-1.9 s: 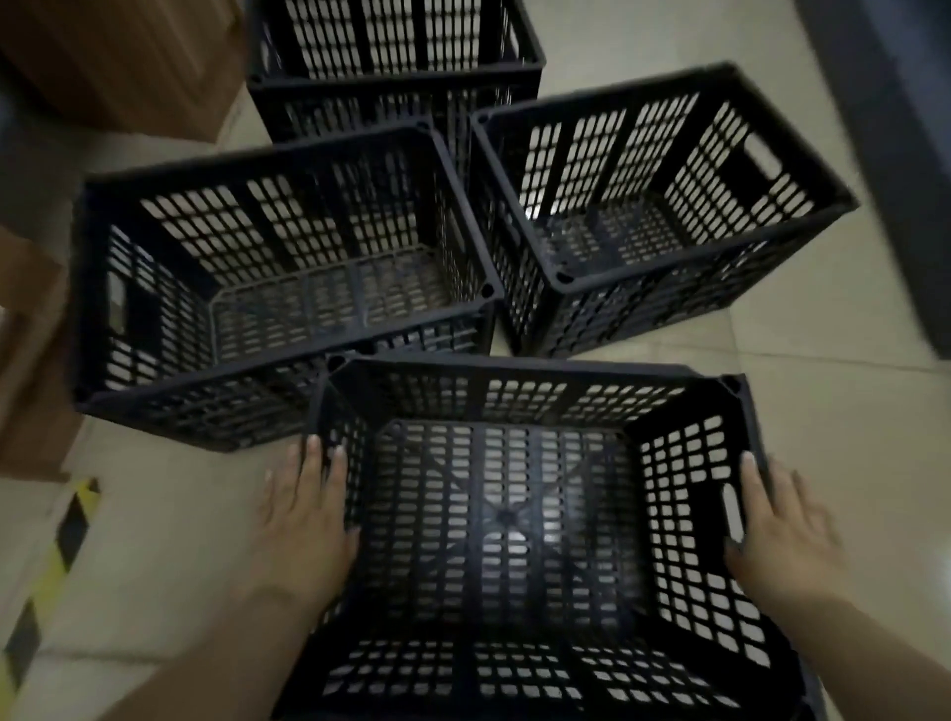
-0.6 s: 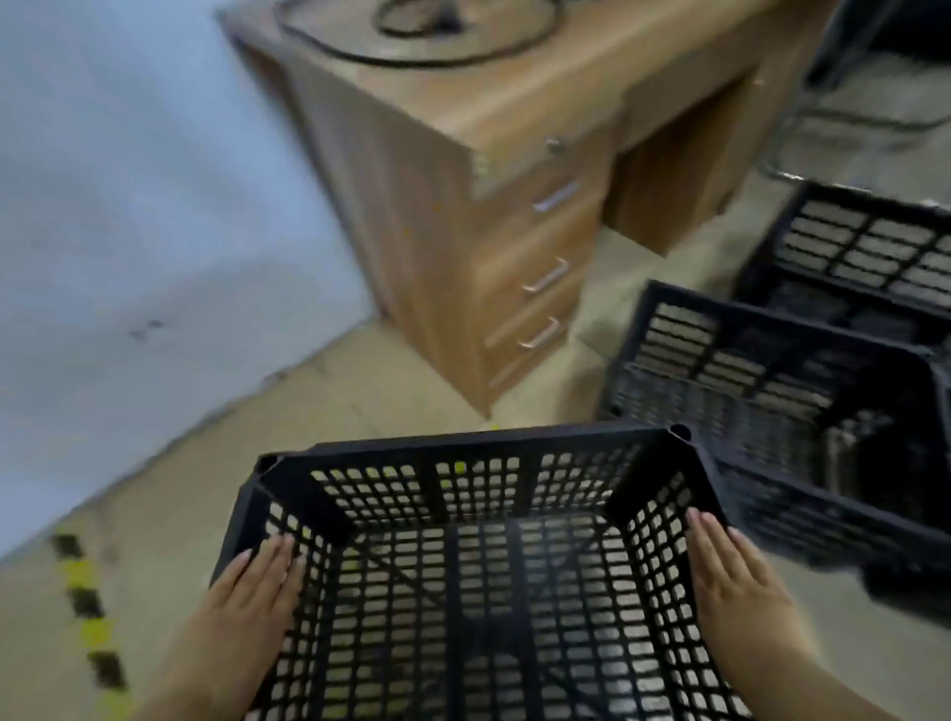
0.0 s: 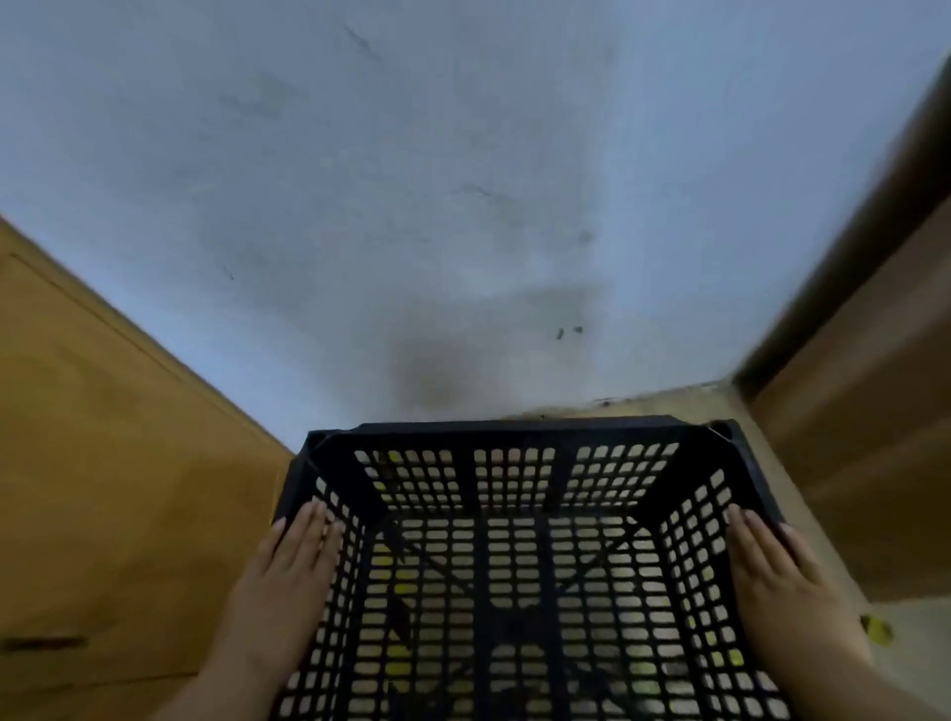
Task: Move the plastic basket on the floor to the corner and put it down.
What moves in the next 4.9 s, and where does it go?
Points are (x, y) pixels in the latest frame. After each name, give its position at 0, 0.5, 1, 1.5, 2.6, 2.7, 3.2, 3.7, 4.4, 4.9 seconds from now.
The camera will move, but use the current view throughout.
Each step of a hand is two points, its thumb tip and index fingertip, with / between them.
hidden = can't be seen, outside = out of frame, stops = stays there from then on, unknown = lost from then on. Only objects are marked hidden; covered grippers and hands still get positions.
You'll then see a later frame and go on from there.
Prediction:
black plastic basket: (517, 587) (416, 478) (413, 486) (422, 468) stops
left hand: (332, 566)/(355, 516) (265, 543)/(282, 474) (281, 529)/(295, 464) (367, 419)/(376, 359) outside outside outside outside outside outside/(900, 683)
right hand: (737, 568)/(721, 543) (532, 437)/(528, 403) (520, 453)/(520, 427) (567, 427)/(573, 399) unknown

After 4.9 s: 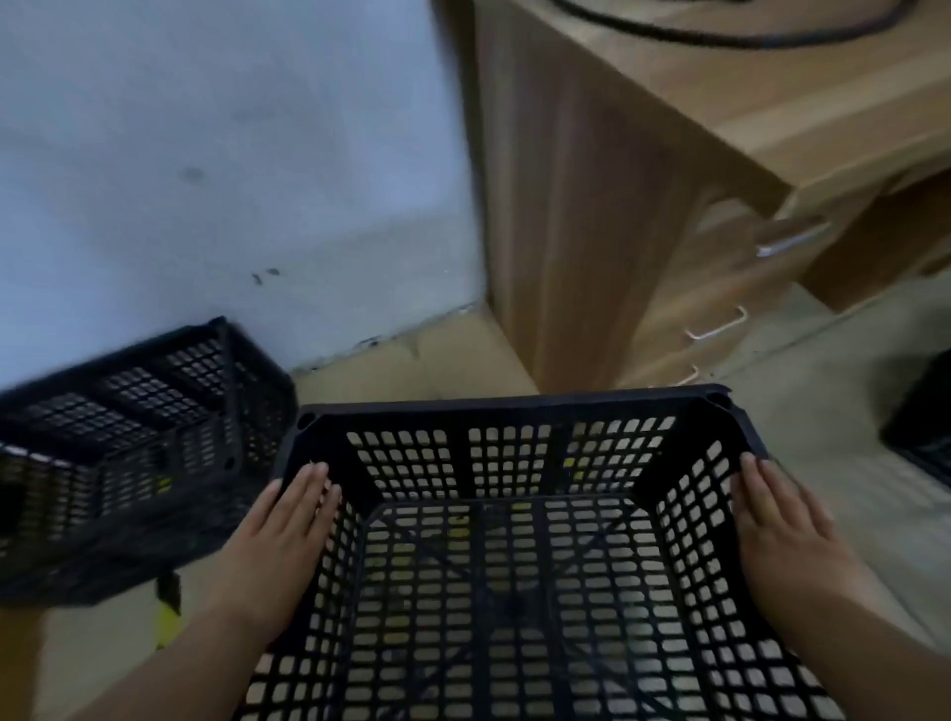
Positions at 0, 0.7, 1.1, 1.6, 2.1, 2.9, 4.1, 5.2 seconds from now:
black plastic basket: (513, 572) (389, 414) (400, 358) (394, 365) (387, 357) (374, 360) stops
left hand: (318, 535)/(339, 474) (217, 388)/(225, 338) (247, 350)/(257, 337) (261, 360)/(267, 344) (267, 350)/(260, 323) (372, 387)/(383, 306) outside outside
right hand: (758, 544)/(727, 494) (525, 338)/(512, 303) (502, 273)/(503, 264) (480, 293)/(475, 278) (447, 262)/(436, 232) (594, 403)/(607, 327) unknown

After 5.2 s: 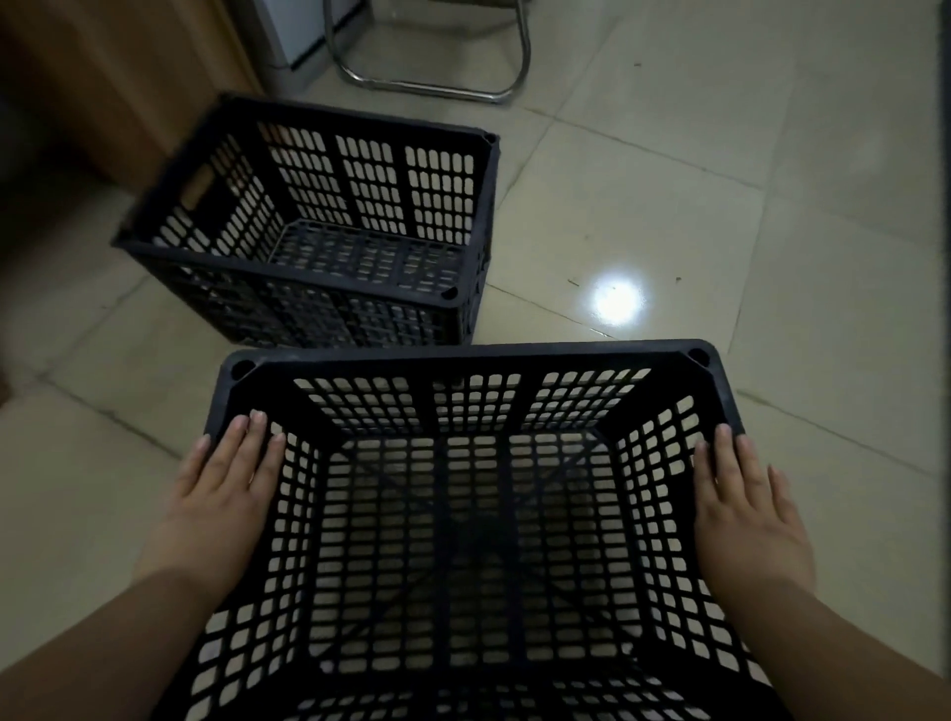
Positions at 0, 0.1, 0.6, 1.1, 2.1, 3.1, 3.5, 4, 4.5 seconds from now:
black plastic basket: (475, 535) (452, 530) (147, 672) outside hidden hidden hidden hidden hidden
left hand: (240, 500)/(262, 438) (144, 561)/(178, 461) unknown
right hand: (717, 530)/(701, 451) (694, 496)/(676, 414) (125, 626)/(48, 487) unknown

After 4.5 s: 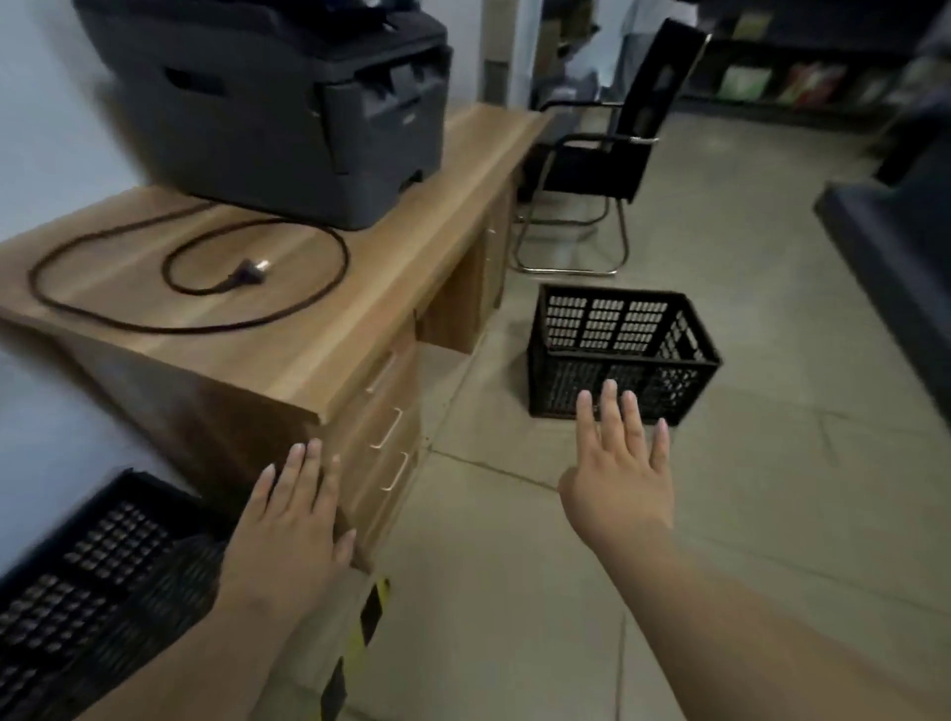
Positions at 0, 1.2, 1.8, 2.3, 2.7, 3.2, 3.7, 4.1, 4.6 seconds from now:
black plastic basket: (617, 354) (617, 354) (611, 350) (608, 325) (589, 367) (484, 571) outside outside outside
left hand: (349, 536)/(324, 471) (570, 309)/(565, 283) (539, 326)/(545, 302) (539, 306)/(542, 274) (527, 417)/(504, 371) outside/(361, 713) outside outside outside
right hand: (580, 450)/(592, 375) (706, 275)/(711, 250) (686, 321)/(685, 299) (687, 294)/(678, 271) (656, 283)/(637, 267) (537, 407)/(506, 386) (351, 541)/(343, 526) (225, 494)/(201, 473) (132, 420)/(100, 403)

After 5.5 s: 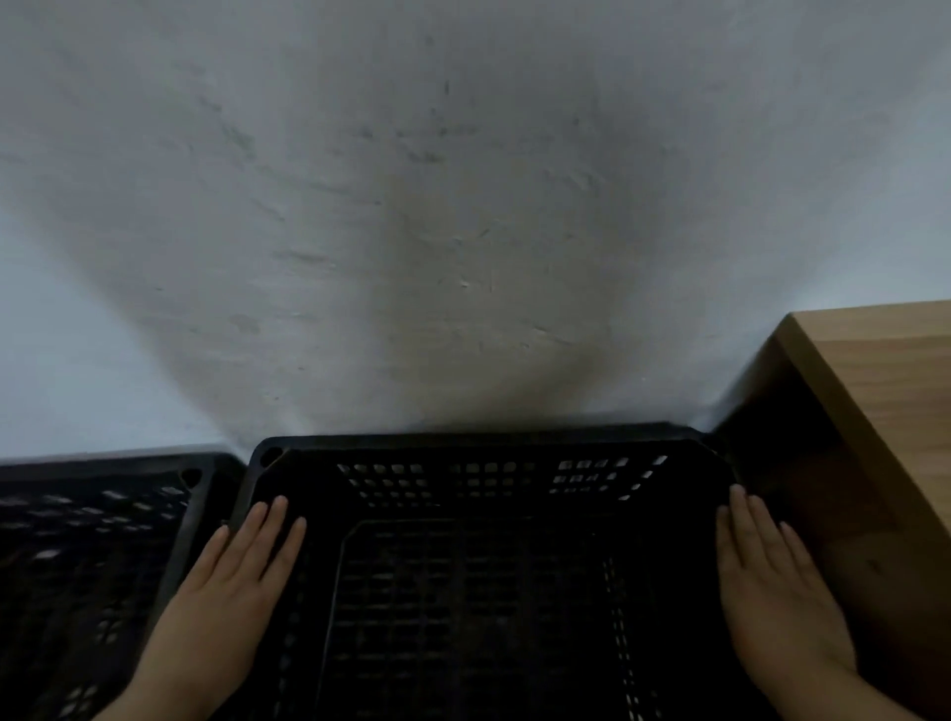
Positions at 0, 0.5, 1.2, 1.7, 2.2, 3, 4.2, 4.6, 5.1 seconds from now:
black plastic basket: (89, 587) (89, 587) (89, 587) (76, 658) (80, 636) (73, 651) (66, 629) (64, 639) (60, 634)
black plastic basket: (490, 580) (479, 574) (378, 572) stops
left hand: (229, 621)/(295, 517) (268, 600)/(288, 509) outside outside outside outside outside outside outside
right hand: (742, 582)/(719, 525) (678, 541)/(671, 474) (97, 601)/(151, 513) (103, 647)/(128, 565) (124, 652)/(145, 563) (163, 655)/(173, 569) (159, 662)/(162, 583) (149, 687)/(161, 601) (158, 640)/(157, 566)

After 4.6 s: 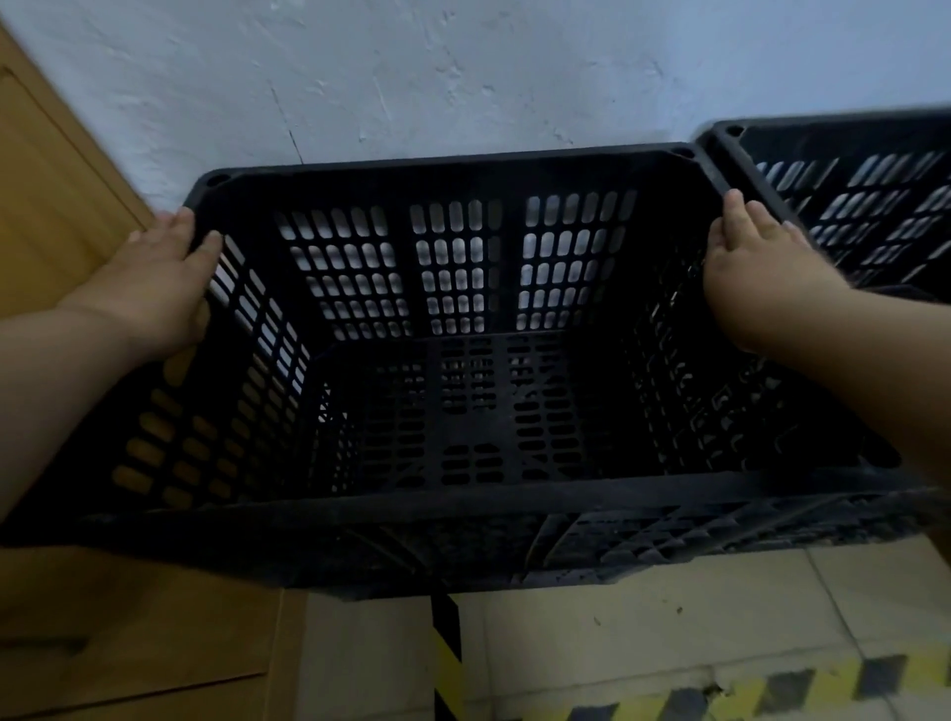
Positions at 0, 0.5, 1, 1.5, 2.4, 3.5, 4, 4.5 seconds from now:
black plastic basket: (468, 364) (460, 361) (462, 376) (468, 375) (448, 386) (429, 337) stops
black plastic basket: (854, 230) (854, 230) (854, 230) (854, 230) (854, 230) outside outside outside
left hand: (203, 315)/(210, 224) (202, 309)/(207, 220) (205, 318)/(209, 216) (207, 318)/(206, 215) (233, 317)/(217, 219) (739, 265)/(732, 212) (820, 241)/(833, 187) outside
right hand: (746, 272)/(726, 207) (718, 250)/(701, 187) (708, 258)/(702, 179) (705, 265)/(701, 178) (701, 240)/(704, 173) outside outside outside

